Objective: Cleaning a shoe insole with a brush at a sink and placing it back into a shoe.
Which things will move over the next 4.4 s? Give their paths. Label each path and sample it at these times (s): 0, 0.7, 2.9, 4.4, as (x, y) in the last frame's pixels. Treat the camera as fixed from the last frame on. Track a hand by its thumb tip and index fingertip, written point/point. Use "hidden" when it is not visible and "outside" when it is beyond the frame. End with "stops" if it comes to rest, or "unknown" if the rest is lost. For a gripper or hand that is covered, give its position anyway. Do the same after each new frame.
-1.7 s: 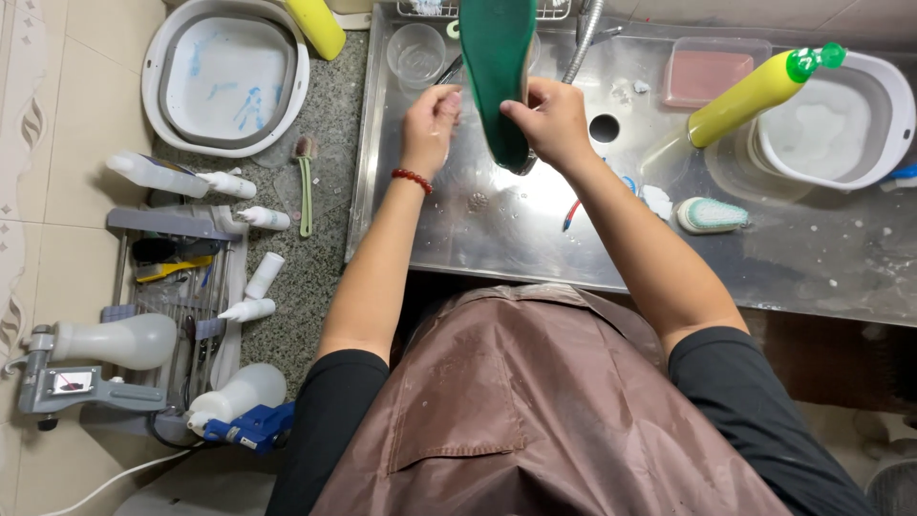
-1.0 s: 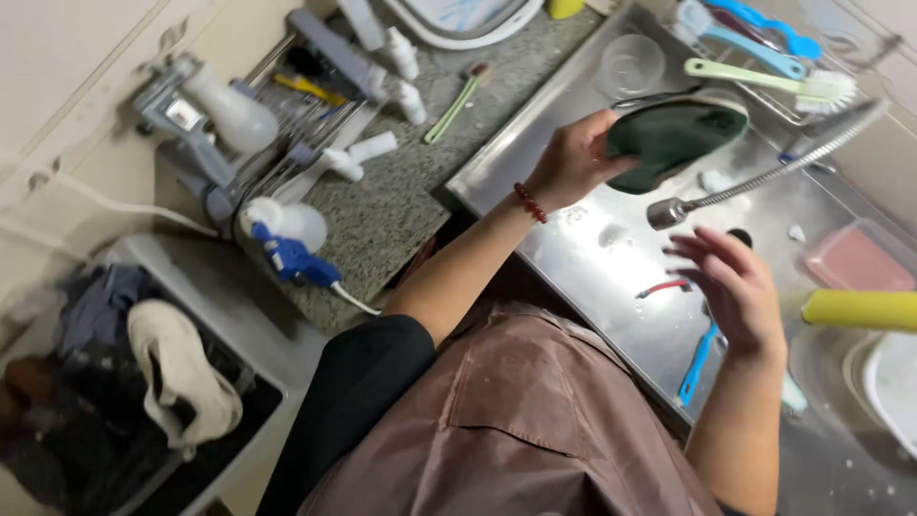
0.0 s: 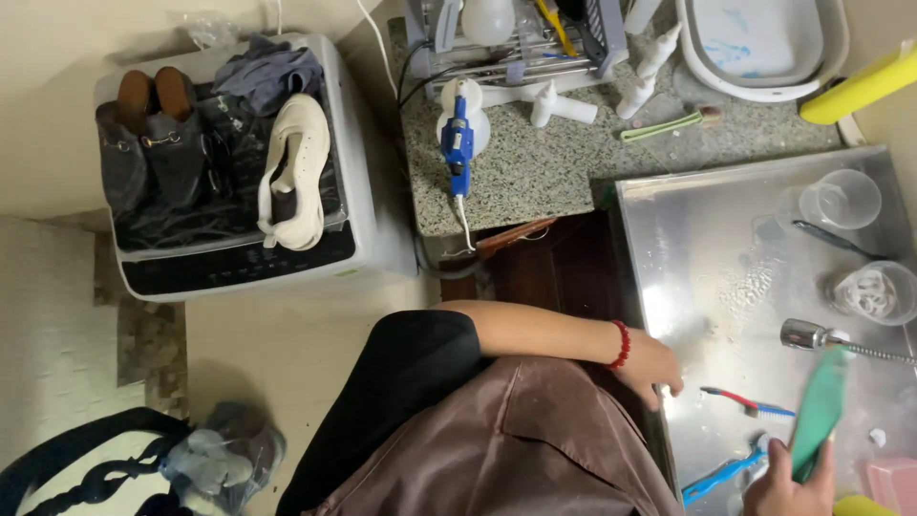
green insole: (820, 409) (810, 362) (775, 387) (686, 291)
off-white sneaker: (294, 172) (294, 172) hidden (879, 159)
left hand: (644, 377)/(656, 384) (455, 282)/(458, 264) unknown
right hand: (778, 448)/(824, 438) (747, 376)/(782, 367) (762, 436)/(777, 416) (646, 332)/(712, 286)

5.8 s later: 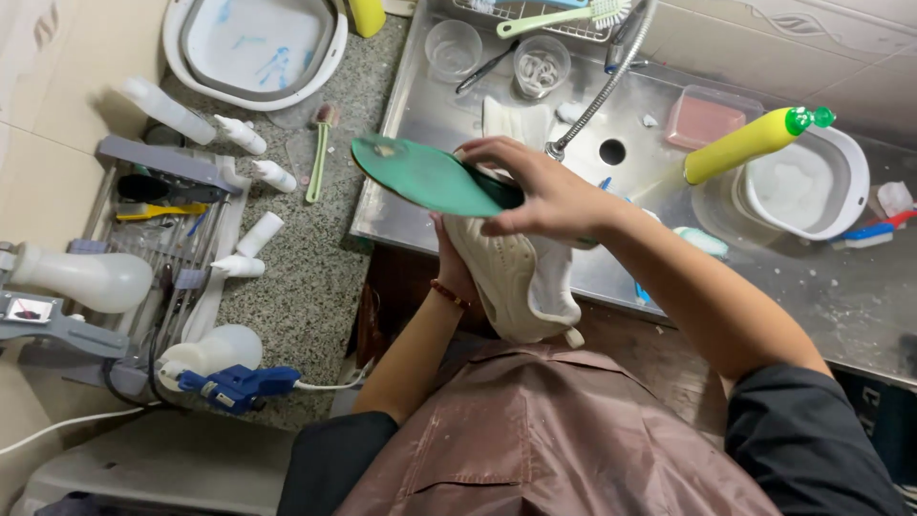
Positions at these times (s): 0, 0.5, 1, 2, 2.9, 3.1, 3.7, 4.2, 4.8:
green insole: (434, 179) (603, 247) (551, 232) (611, 231) (543, 208) (525, 201) (560, 256) (739, 457) hidden
off-white sneaker: (513, 258) (475, 211) (491, 213) (554, 202) (505, 195) (487, 183) (545, 206) (743, 372) outside
left hand: (426, 212)/(488, 194) (412, 207)/(455, 183) (427, 218)/(472, 194) (524, 189)/(574, 180) (456, 177)/(506, 173) (433, 182)/(478, 164) (506, 174)/(585, 178) (733, 315)/(756, 309) outside
right hand: (490, 234)/(466, 159) (619, 307)/(630, 213) (574, 283)/(577, 232) (588, 281)/(594, 249) (547, 277)/(528, 233) (533, 282)/(523, 238) (634, 299)/(664, 264) (788, 479)/(892, 491) outside

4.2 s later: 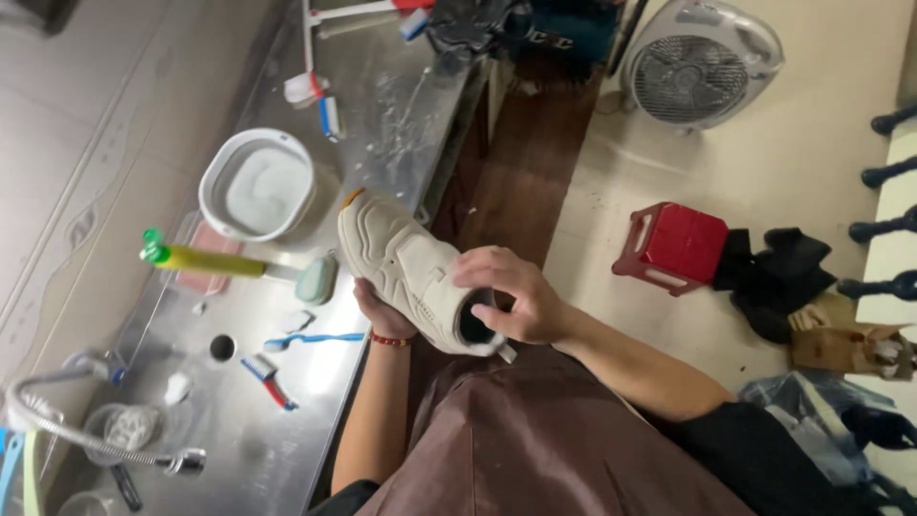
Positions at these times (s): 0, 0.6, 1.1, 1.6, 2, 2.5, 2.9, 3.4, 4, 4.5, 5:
green insole: (477, 318) hidden hidden outside outside outside outside hidden hidden hidden hidden
off-white sneaker: (420, 272) (661, 118) (809, 52) outside outside outside outside hidden hidden hidden hidden
left hand: (353, 279)/(380, 232) (631, 111)/(644, 90) (782, 72)/(790, 31) (767, 7)/outside (739, 22)/(724, 20) (691, 75)/(675, 82) (717, 181)/(710, 185) (758, 264)/(765, 262) (744, 335)/(732, 341) (790, 369)/(786, 360) (699, 514)/(698, 512)
right hand: (479, 306)/(467, 250) (719, 171)/(733, 141) (877, 63)/(878, 51) outside outside outside outside (782, 88)/(801, 72) (642, 256)/(615, 251) (588, 343)/(570, 340) (577, 435)/(562, 427)

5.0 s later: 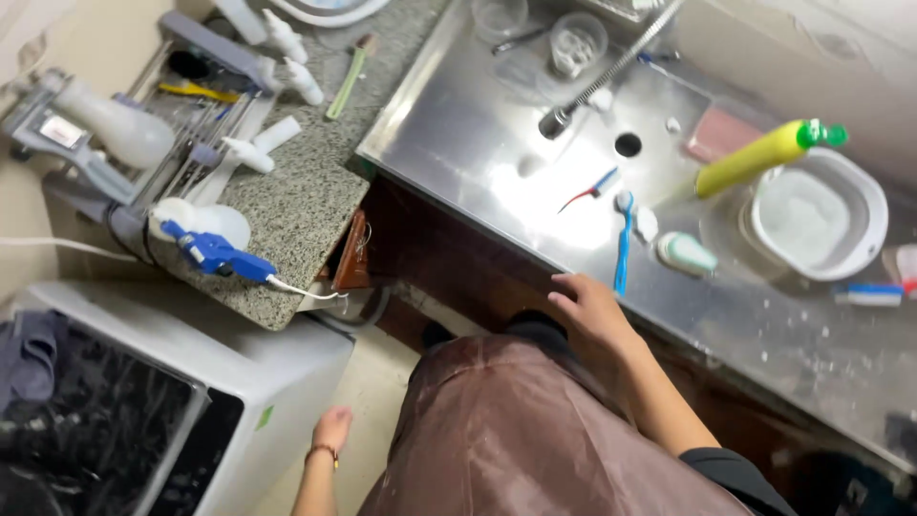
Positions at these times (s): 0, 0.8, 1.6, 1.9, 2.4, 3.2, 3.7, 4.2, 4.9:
clear plastic cup with white laces: (577, 44) (577, 44) (577, 44) (577, 44) outside outside outside outside outside
left hand: (354, 412)/(352, 410) (359, 260)/(359, 257) (426, 52)/(430, 36) outside outside outside outside outside outside
right hand: (554, 305)/(556, 286) (577, 223)/(583, 213) (545, 154)/(558, 152) (515, 169)/(533, 169) (525, 174)/(543, 174) (556, 192)/(567, 190) (557, 209)/(566, 209) (554, 218)/(562, 217) (553, 226)/(561, 225)

